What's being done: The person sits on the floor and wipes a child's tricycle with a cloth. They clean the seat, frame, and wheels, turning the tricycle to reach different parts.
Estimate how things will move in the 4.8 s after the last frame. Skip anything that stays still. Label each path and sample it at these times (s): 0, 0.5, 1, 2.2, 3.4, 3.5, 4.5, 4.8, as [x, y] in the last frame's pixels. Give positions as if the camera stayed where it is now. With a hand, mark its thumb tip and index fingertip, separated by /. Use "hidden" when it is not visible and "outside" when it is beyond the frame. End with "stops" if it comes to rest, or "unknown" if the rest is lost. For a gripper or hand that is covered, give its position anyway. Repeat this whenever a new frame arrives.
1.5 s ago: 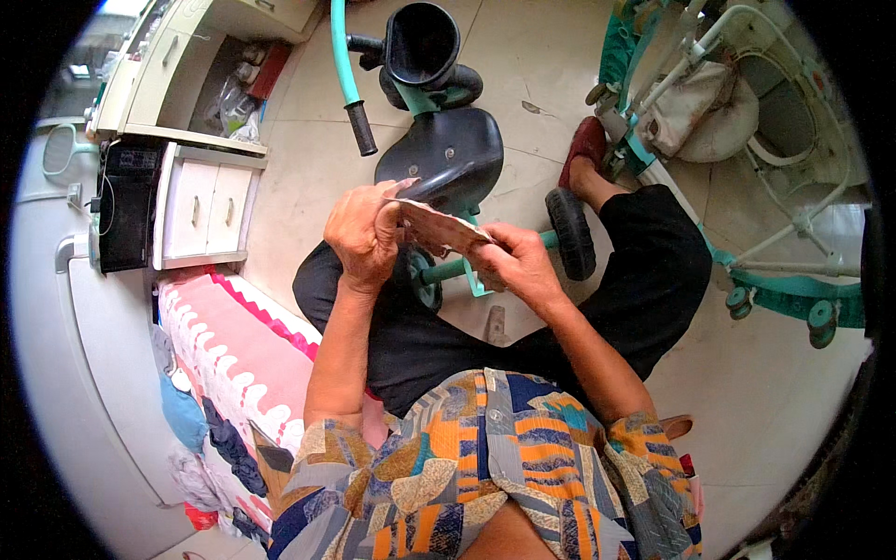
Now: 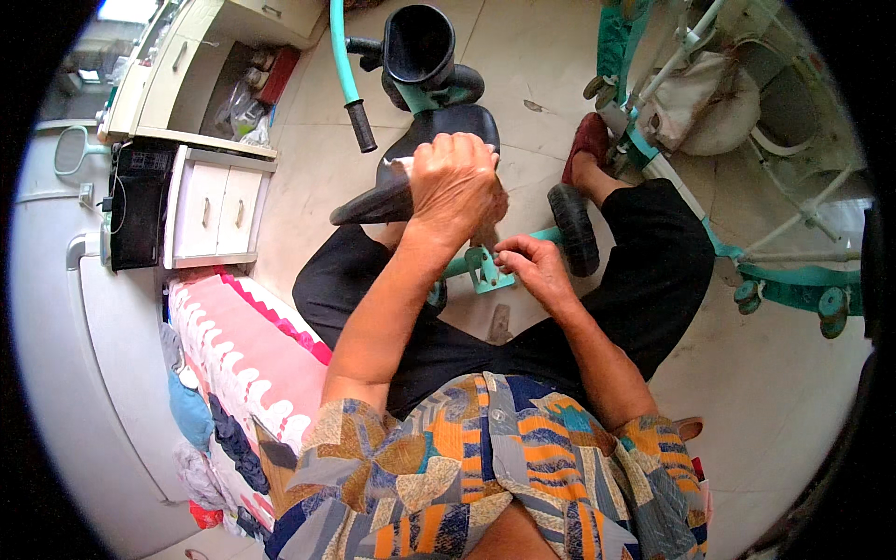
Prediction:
pinkish-beige cleaning cloth: [483, 224] [417, 215] [375, 226] [455, 145] [480, 254] [480, 251] [506, 201] [511, 181]
left hand: [489, 161]/[471, 152] [352, 207]/[358, 183] [325, 207]/[347, 188] [501, 169]/[494, 154] [499, 288]/[507, 251] [499, 286]/[505, 249] [395, 174]/[387, 184] [392, 176]/[381, 197]
right hand: [502, 254]/[496, 249] [498, 256]/[494, 252] [497, 262]/[494, 259] [503, 261]/[499, 257] [504, 265]/[491, 257] [504, 262]/[491, 253] [516, 191]/[507, 180] [515, 166]/[511, 166]

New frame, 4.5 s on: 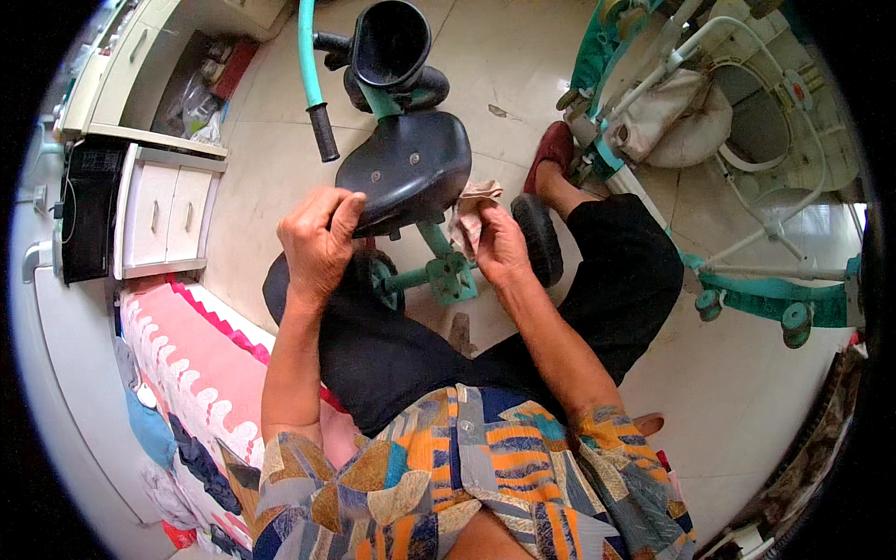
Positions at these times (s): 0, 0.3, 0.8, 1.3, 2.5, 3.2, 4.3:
pinkish-beige cleaning cloth: [470, 214] [475, 192] [470, 128] [465, 218] [477, 238] [466, 249] [468, 216]
teal and black child's tricycle: [413, 185] [410, 180] [398, 183] [405, 188] [422, 201] [416, 184] [430, 127]
left hand: [362, 192]/[351, 202] [359, 195]/[346, 216] [366, 208]/[349, 224] [359, 193]/[345, 219] [442, 284]/[440, 279] [428, 271]/[433, 278] [417, 236]/[423, 259]
right hand: [482, 204]/[473, 192] [481, 176]/[476, 176] [467, 126]/[451, 130] [467, 189]/[455, 192] [478, 246]/[478, 246] [462, 262]/[466, 262] [471, 225]/[474, 234]

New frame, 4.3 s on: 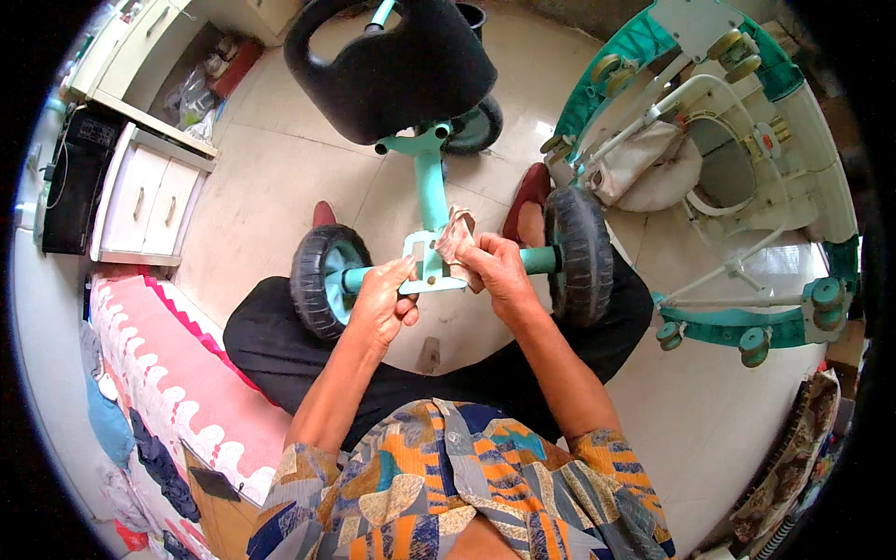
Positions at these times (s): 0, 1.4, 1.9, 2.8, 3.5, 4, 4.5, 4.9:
pinkish-beige cleaning cloth: [456, 241] [464, 302] [499, 304] [413, 305] [409, 213] [410, 209] [445, 259] [425, 233]
teal and black child's tricycle: [427, 157] [406, 217] [411, 220] [401, 205] [405, 197] stops
left hand: [408, 255]/[411, 277] [363, 335]/[376, 343] [393, 333]/[385, 315] [398, 336]/[386, 334] stops
right hand: [459, 249]/[460, 258] [468, 303]/[462, 317] [492, 333]/[493, 332] [429, 334]/[429, 317] [422, 234]/[416, 219] [420, 220]/[423, 212] [442, 264]/[447, 250] [427, 251]/[427, 233]

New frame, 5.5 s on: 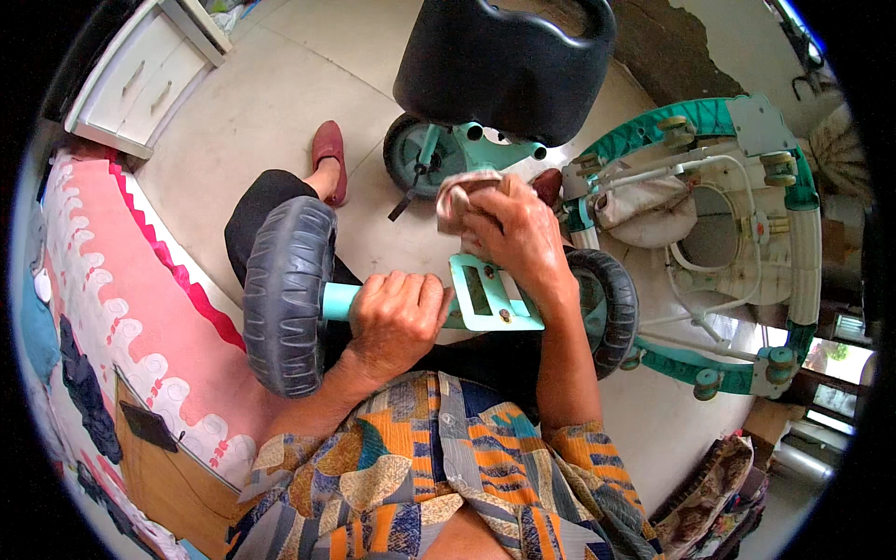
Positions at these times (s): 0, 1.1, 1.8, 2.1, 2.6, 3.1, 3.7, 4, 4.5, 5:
pinkish-beige cleaning cloth: [465, 200] [492, 195] [494, 267] [481, 209] [469, 223] [481, 200] [492, 217] [472, 226] [472, 203] [480, 186]
left hand: [440, 294]/[427, 294] [436, 297]/[427, 290] [432, 296]/[427, 289] [430, 294]/[426, 287] [436, 294]/[426, 291] [436, 293]/[426, 292] [430, 294]/[427, 287] [433, 296]/[428, 287] [440, 294]/[434, 274] [447, 293]/[453, 252]
right hand: [473, 218]/[476, 205] [500, 194]/[503, 194] [494, 280]/[500, 263] [484, 221]/[493, 210] [476, 236]/[484, 226] [488, 203]/[495, 195] [494, 213]/[492, 207] [478, 234]/[485, 222] [473, 211]/[484, 197] [485, 185]/[498, 181]

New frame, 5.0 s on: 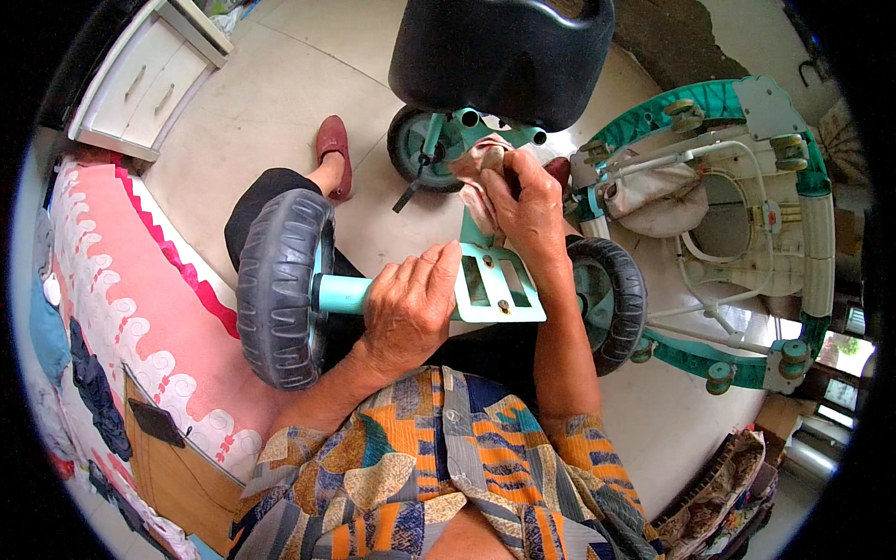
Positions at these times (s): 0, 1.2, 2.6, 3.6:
pinkish-beige cleaning cloth: [480, 174] [501, 208] stops
right hand: [485, 172]/[499, 168] [502, 196]/[488, 210] [498, 206]/[489, 208] [498, 206]/[493, 210]

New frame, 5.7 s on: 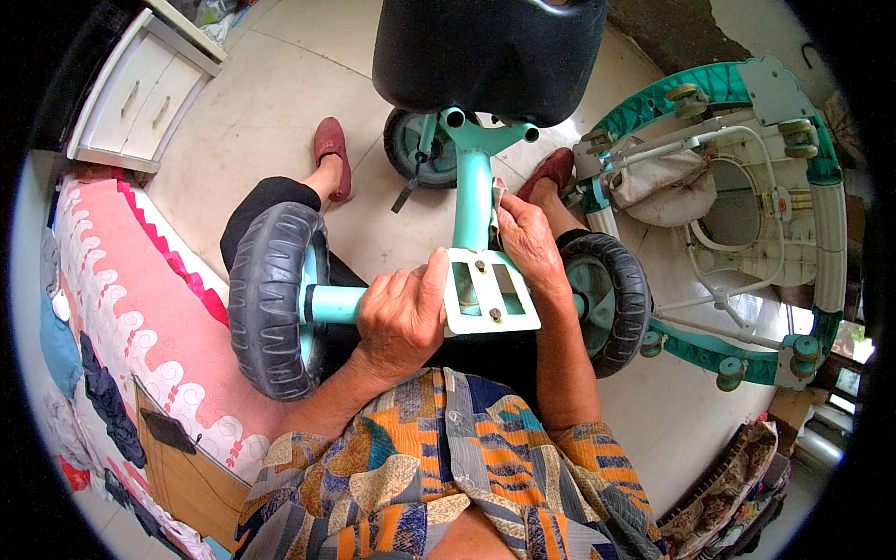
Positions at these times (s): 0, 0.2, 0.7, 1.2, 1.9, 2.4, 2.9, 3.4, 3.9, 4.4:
pinkish-beige cleaning cloth: [497, 206] [497, 206] [497, 206] [497, 206] [498, 216] [499, 216] [496, 212] [481, 198] stops
left hand: [435, 291]/[439, 245] [435, 291]/[439, 244] [435, 292]/[439, 245] [434, 292]/[438, 244] [439, 292]/[438, 244] [438, 291]/[439, 243] [403, 395]/[399, 353] outside outside outside
right hand: [492, 199]/[488, 206] [491, 198]/[487, 206] [492, 203]/[487, 207] [492, 197]/[488, 206] [493, 211]/[483, 224] [497, 199]/[497, 218] [490, 200]/[483, 208] stops

